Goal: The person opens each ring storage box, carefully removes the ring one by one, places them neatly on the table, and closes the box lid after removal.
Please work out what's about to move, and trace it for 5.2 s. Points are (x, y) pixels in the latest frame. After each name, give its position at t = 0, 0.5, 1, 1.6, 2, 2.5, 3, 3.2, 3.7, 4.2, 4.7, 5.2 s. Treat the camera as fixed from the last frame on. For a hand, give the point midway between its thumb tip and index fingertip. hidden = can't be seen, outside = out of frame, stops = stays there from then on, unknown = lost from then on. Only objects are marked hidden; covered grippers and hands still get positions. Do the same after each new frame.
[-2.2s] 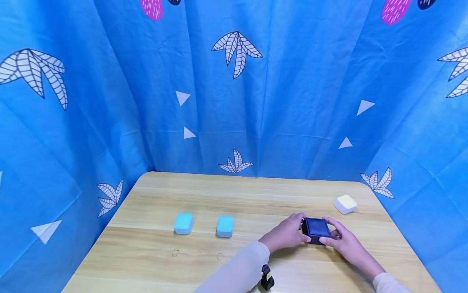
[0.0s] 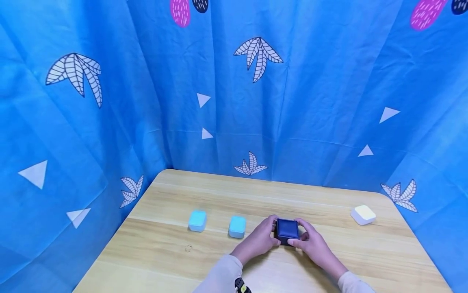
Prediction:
left hand: (277, 231) (275, 229) (279, 232) (274, 227) (269, 224) (270, 222) (272, 232) stops
right hand: (289, 230) (291, 229) (292, 229) (291, 233) (291, 237) (290, 240) (289, 242) (288, 243) (286, 238) (284, 232) stops

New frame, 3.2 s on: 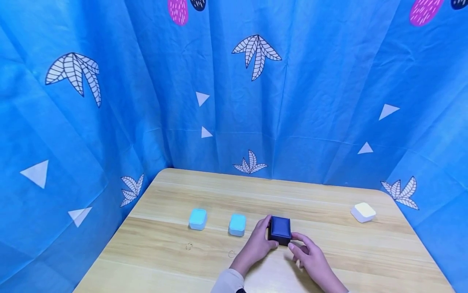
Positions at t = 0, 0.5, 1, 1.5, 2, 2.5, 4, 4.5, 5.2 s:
right hand: (288, 241) (285, 236) (283, 230) (283, 230) (283, 229) (284, 231) (291, 231) (288, 233) (285, 234)

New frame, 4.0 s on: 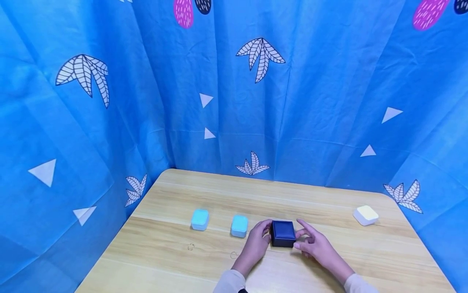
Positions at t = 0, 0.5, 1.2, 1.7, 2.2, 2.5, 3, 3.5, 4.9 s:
right hand: (293, 232) (290, 234) (287, 235) (284, 234) (284, 235) (283, 236) (282, 239) (280, 240) (281, 231)

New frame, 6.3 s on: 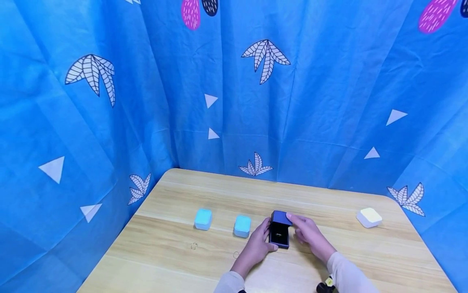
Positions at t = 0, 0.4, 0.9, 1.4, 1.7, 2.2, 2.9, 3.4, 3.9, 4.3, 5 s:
small metal ring: (279, 234) (279, 234) (279, 234) (279, 234) (279, 234) (279, 235) (280, 234) (280, 246) (279, 261) (279, 265) (279, 266)
right hand: (285, 218) (285, 218) (296, 222) (282, 237) (279, 236) (277, 236) (279, 235) (279, 247) (278, 261) (276, 265) (277, 266)

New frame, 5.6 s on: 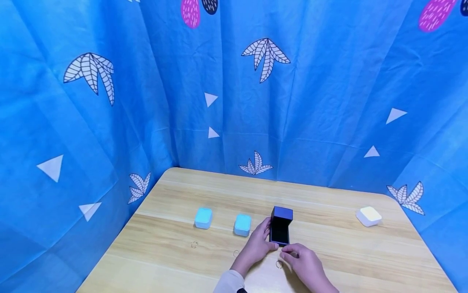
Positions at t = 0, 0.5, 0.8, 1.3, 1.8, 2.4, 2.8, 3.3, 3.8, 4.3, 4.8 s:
right hand: (279, 255) (286, 223) (288, 210) (286, 210) (285, 213) (286, 215) (284, 217) (284, 222) (283, 229) stops

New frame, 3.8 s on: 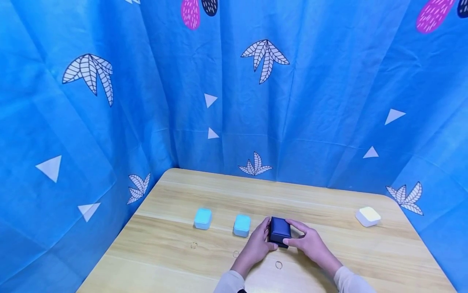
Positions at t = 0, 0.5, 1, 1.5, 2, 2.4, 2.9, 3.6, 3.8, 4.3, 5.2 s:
left hand: (271, 232) (271, 233) (271, 233) (273, 230) (279, 218) (294, 212) (317, 214) (344, 215) (346, 215) (356, 218) (355, 223)
right hand: (283, 230) (282, 232) (282, 233) (283, 234) (292, 230) (312, 224) (339, 222) (376, 217) (378, 217) (372, 217) (365, 221)

